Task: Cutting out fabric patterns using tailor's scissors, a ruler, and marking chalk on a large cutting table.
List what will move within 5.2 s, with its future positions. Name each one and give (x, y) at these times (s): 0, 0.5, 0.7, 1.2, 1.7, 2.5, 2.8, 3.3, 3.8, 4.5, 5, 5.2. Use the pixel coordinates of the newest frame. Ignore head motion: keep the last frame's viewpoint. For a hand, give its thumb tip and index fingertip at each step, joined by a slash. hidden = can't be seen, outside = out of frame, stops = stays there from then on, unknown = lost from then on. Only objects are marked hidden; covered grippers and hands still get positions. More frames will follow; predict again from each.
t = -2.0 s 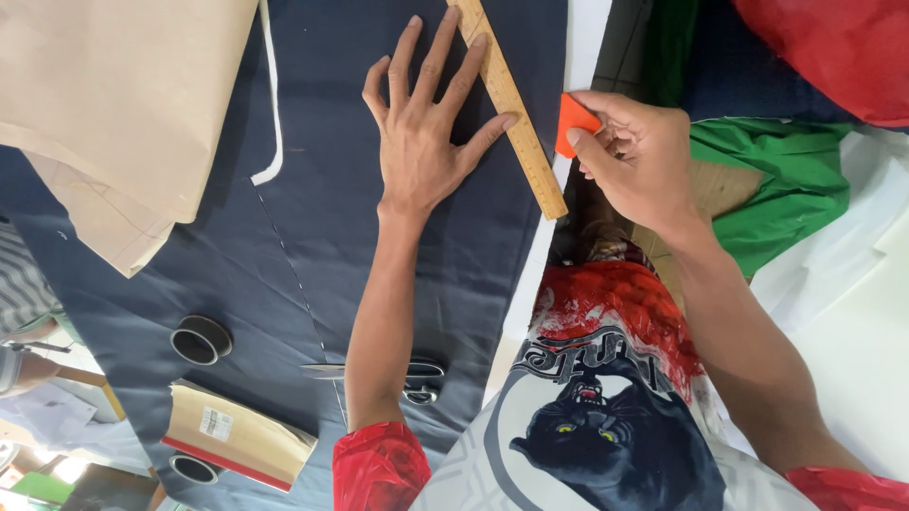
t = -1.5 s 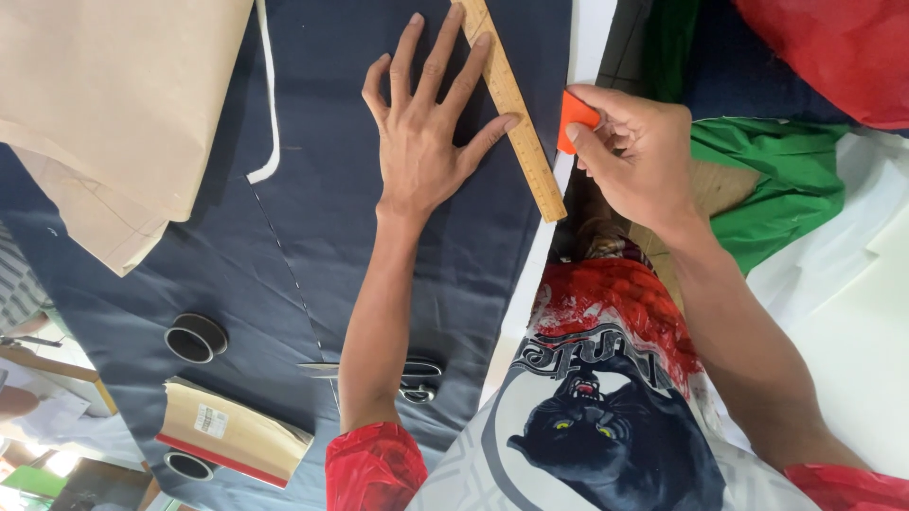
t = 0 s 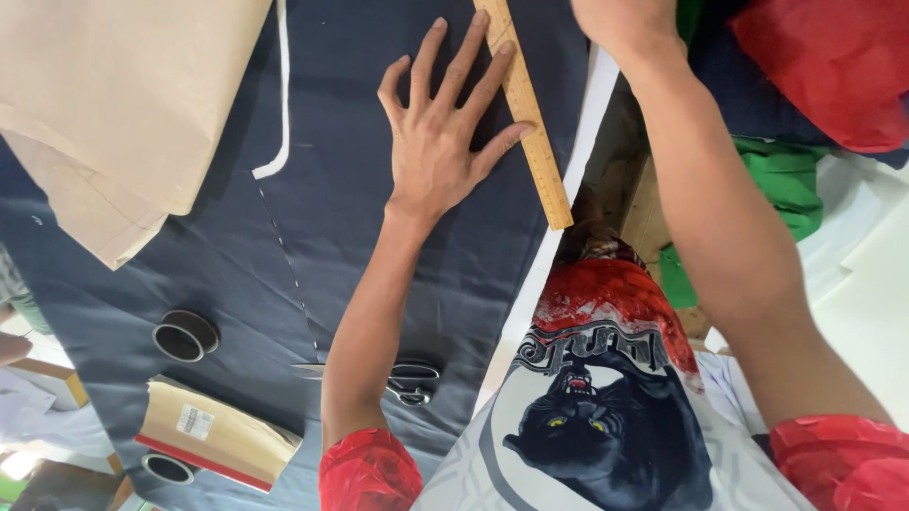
wooden ruler: (521, 97) (523, 105) (524, 107) (523, 107) (522, 102) (493, 143) (483, 166) (503, 153) (510, 159) (516, 161) stops
orange tailor's chalk: (623, 21) (672, 43) (669, 63) (639, 138) (631, 176) (632, 207) (638, 173) (648, 155) (659, 35) outside outside outside
left hand: (538, 123)/(512, 45) (536, 128)/(511, 53) (537, 127)/(511, 52) (536, 129)/(510, 52) (537, 129)/(511, 51) (542, 184)/(498, 136) (554, 181)/(486, 165) (555, 168)/(504, 157) stops
right hand: outside/(647, 5) (684, 22)/(707, 7) (676, 63)/(689, 29) (640, 141)/(652, 107) (647, 170)/(618, 157) (622, 211)/(624, 223) (626, 191)/(641, 196) (636, 175)/(645, 176) (673, 50)/(635, 37) outside outside outside

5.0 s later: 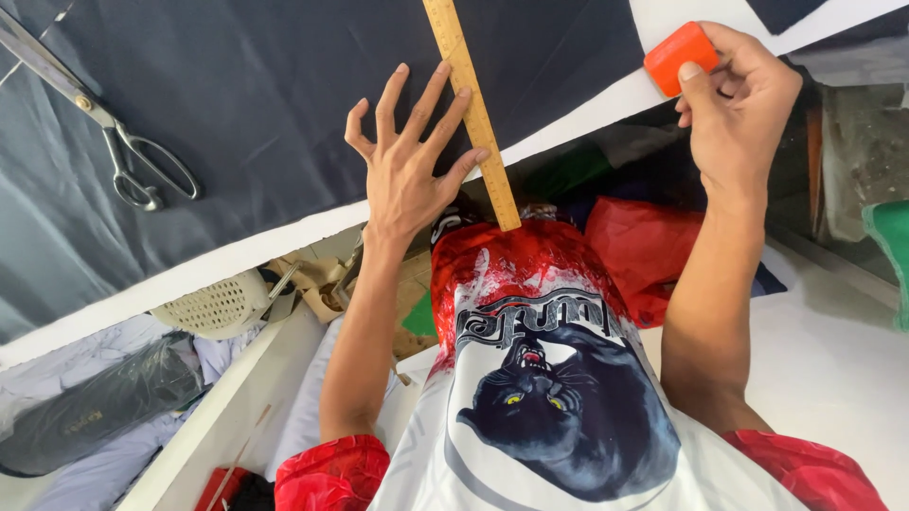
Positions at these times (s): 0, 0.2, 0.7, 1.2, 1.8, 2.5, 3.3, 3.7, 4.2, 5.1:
wooden ruler: (473, 108) (474, 108) (474, 109) (476, 112) (475, 110) (477, 113) (476, 111) (469, 88) (378, 24) outside
orange tailor's chalk: (680, 58) (687, 53) (693, 51) (657, 72) (563, 127) (531, 144) (541, 164) (549, 217) (489, 175) outside
left hand: (489, 144)/(470, 92) (489, 144)/(468, 93) (488, 145)/(469, 94) (486, 145)/(469, 93) (480, 144)/(469, 92) (482, 146)/(472, 92) (485, 148)/(470, 95) (470, 137)/(464, 90) (384, 49)/outside outside
right hand: (690, 69)/(681, 35) (690, 67)/(681, 33) (691, 62)/(687, 31) (666, 74)/(662, 38) (569, 117)/(568, 116) (536, 128)/(539, 138) (546, 160)/(536, 160) (530, 208)/(530, 217) (440, 181)/(445, 178) outside

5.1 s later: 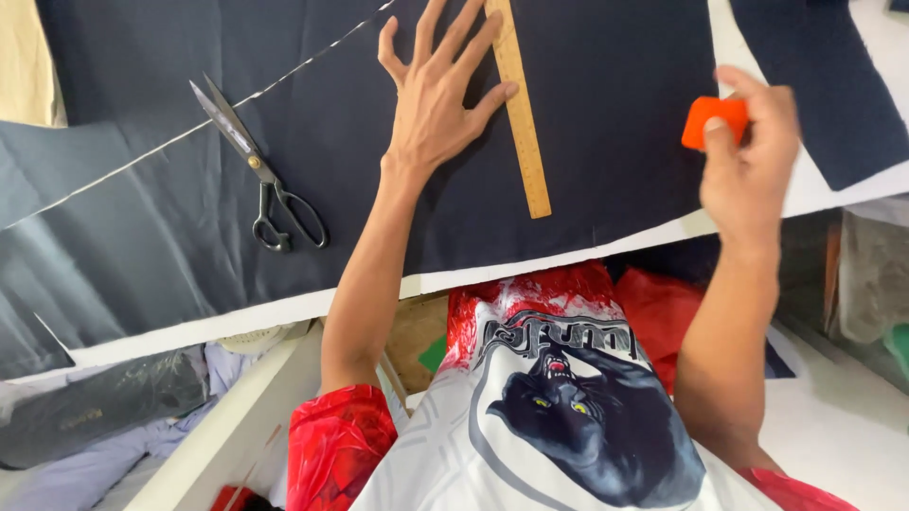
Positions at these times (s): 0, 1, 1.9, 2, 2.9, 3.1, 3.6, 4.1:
orange tailor's chalk: (713, 124) (737, 28) (738, 25) (731, 19) (639, 16) (615, 16) (572, 23) outside
right hand: (718, 132)/(712, 83) (753, 28)/(750, 3) (732, 24)/(727, 5) (722, 23)/(714, 3) (650, 24)/(630, 8) (623, 29)/outside (583, 24)/(567, 10) (557, 17)/outside

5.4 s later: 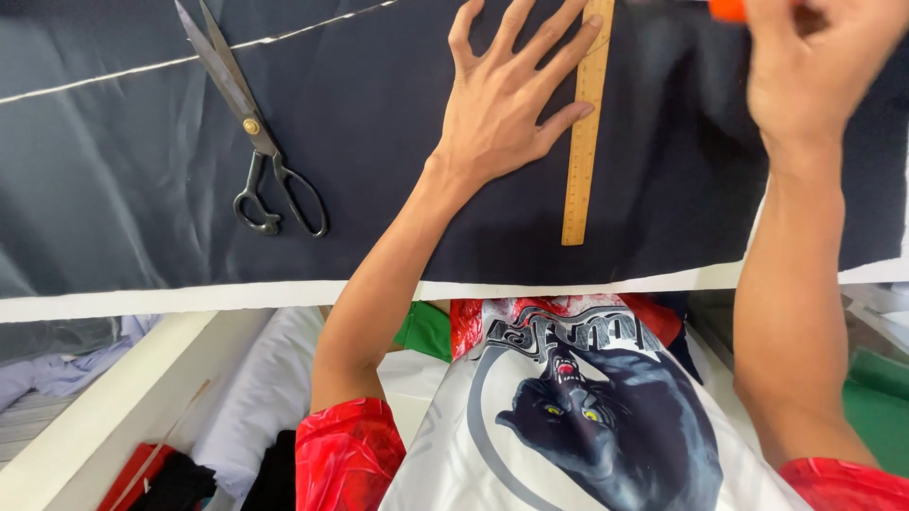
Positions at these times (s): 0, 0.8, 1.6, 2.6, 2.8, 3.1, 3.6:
wooden ruler: (588, 102) (581, 83) (691, 74) outside outside outside hidden
orange tailor's chalk: (727, 9) (752, 221) (694, 194) (875, 336) (901, 289) (887, 202) (866, 214)
cut navy fabric panel: (348, 156) (348, 156) (348, 156) (348, 156) (348, 156) (348, 156) (404, 132)
left hand: (597, 99)/(596, 22) (587, 105)/(589, 24) (478, 367)/(491, 354) outside (632, 489)/(641, 435) (513, 311)/(507, 297) (483, 313)/(478, 294)
right hand: outside (741, 185)/(728, 196) (654, 164)/(670, 180) (873, 306)/(893, 308) (890, 268)/outside (850, 176)/outside (743, 140)/(803, 147)

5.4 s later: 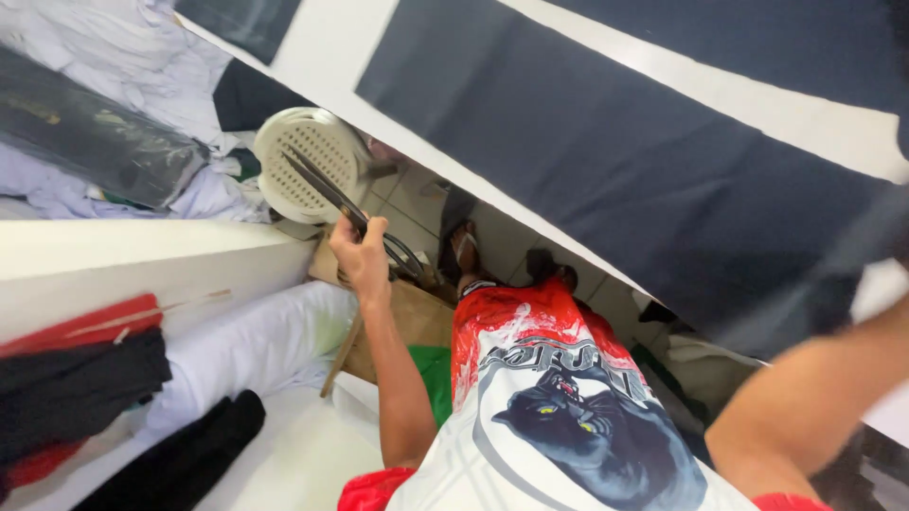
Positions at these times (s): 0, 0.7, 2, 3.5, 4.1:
black-handled tailor's scissors: (355, 217) (270, 160) (392, 122) (684, 221) (674, 221)
cut navy fabric panel: (632, 177) (519, 94) (590, 139) (770, 222) outside
left hand: (379, 223)/(370, 230) (299, 178)/(285, 186) (408, 152)/(397, 152) (675, 248)/(648, 240) (660, 238)/(634, 232)
right hand: (837, 126)/(876, 100) (658, 187)/(689, 196) (622, 199)/(643, 210) (743, 254)/(795, 259) (878, 355)/outside

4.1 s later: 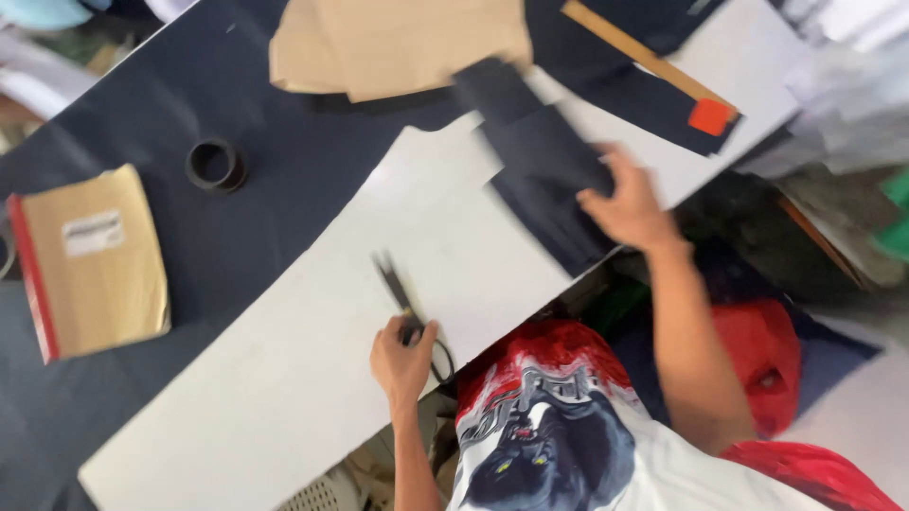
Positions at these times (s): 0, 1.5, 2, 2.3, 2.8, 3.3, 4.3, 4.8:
black-handled tailor's scissors: (412, 319) (468, 234) (468, 234) (468, 234) hidden hidden hidden hidden
cut navy fabric panel: (540, 163) hidden hidden hidden (708, 33) (708, 33) hidden hidden
brown paper pattern: (398, 40) hidden hidden (627, 147) (468, 193) (496, 226) (529, 175) (502, 162)
left hand: (430, 323)/(415, 344) (446, 232)/(420, 238) (399, 206)/(402, 152) (478, 199)/(500, 162) (331, 263)/(318, 248) (414, 276)/(388, 263) (401, 291)/(356, 294) (384, 252)/(373, 257)

